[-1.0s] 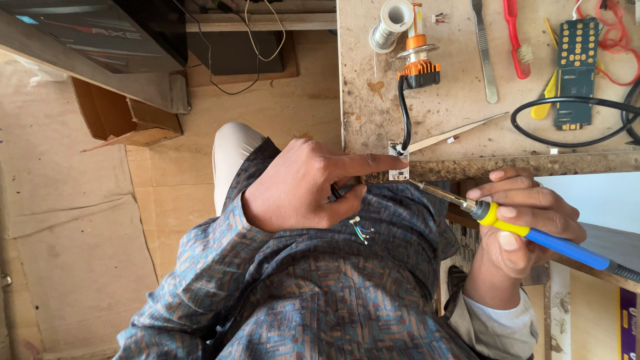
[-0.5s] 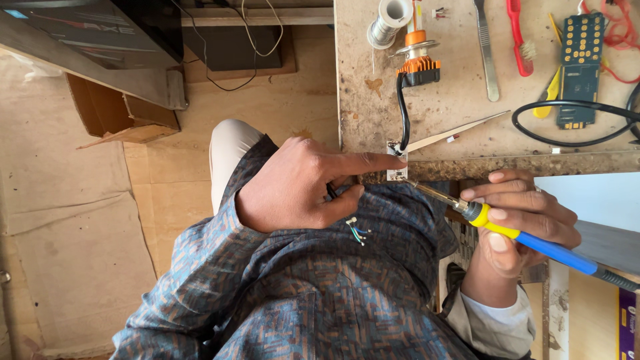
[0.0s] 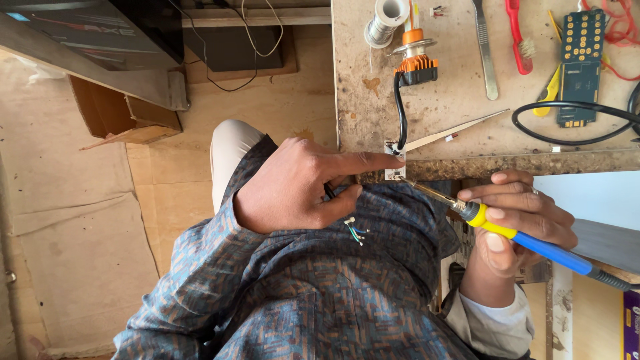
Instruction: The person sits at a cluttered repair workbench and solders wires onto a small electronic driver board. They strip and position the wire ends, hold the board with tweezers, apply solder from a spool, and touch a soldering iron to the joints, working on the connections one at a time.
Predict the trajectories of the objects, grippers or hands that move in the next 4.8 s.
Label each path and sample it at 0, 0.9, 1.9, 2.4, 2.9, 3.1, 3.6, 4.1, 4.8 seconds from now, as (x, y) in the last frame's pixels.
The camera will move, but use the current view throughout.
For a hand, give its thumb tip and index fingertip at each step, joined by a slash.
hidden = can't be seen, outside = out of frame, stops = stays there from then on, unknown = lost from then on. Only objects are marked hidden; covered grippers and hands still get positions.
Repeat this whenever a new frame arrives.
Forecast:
blue and yellow soldering iron: (494, 222) (493, 221) (495, 222) (496, 223) (534, 220) (540, 211) (465, 159) (452, 124) (455, 153)
black cable with coloured wire ends: (349, 221) (349, 220) (350, 220) (350, 220) (350, 221) (350, 223) (354, 223) (366, 213) (370, 210)
left hand: (349, 192)/(398, 162) (350, 191)/(398, 160) (349, 190)/(398, 161) (350, 190)/(397, 159) (350, 190)/(400, 156) (350, 192)/(399, 156) (352, 195)/(395, 161) (374, 185)/(397, 158) (374, 183)/(393, 151)
right hand: (496, 235)/(494, 218) (497, 234)/(495, 216) (497, 235)/(495, 216) (500, 236)/(497, 217) (542, 241)/(550, 210) (544, 239)/(561, 206) (416, 175)/(447, 158) (409, 142)/(436, 128) (420, 159)/(439, 154)

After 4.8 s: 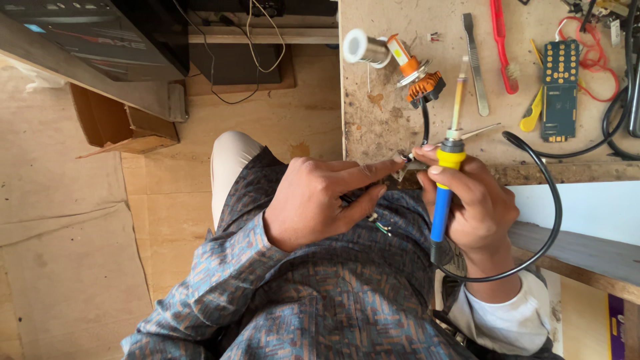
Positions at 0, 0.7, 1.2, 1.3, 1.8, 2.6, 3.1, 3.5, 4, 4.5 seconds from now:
blue and yellow soldering iron: (450, 165) (458, 164) (459, 163) (460, 162) (467, 167) (482, 173) (478, 187) (451, 157) (470, 142) (464, 65)
small driver circuit board: (404, 166) (401, 159) (398, 161) (398, 161) (401, 162) (404, 160) (381, 165) (379, 166) (378, 180) (377, 179)
orange LED headlight bulb: (417, 78) (411, 75) (411, 75) (411, 75) (411, 75) (414, 70) (409, 74) (406, 74) (398, 87) (398, 87)
solder wire spool: (365, 49) (298, 62) (352, 64) (356, 64) (360, 69) stops
black cable with coloured wire ends: (372, 217) (313, 95) (356, 119) (357, 122) (339, 157) (381, 191) (360, 201) (362, 203) (363, 216) (363, 215)
left hand: (376, 192)/(394, 163) (311, 64)/(315, 49) (363, 88)/(358, 62) (367, 90)/(364, 62) (341, 120)/(334, 81) (392, 161)/(385, 153) (368, 167)/(362, 164) (366, 170)/(358, 168) (360, 184)/(354, 182) (362, 181)/(355, 180)
right hand: (417, 170)/(436, 165) (418, 173)/(446, 169) (418, 172)/(450, 163) (418, 173)/(452, 163) (425, 181)/(459, 171) (435, 191)/(475, 181) (434, 202)/(469, 190) (406, 172)/(442, 159) (429, 157)/(458, 145) (383, 126)/(451, 77)

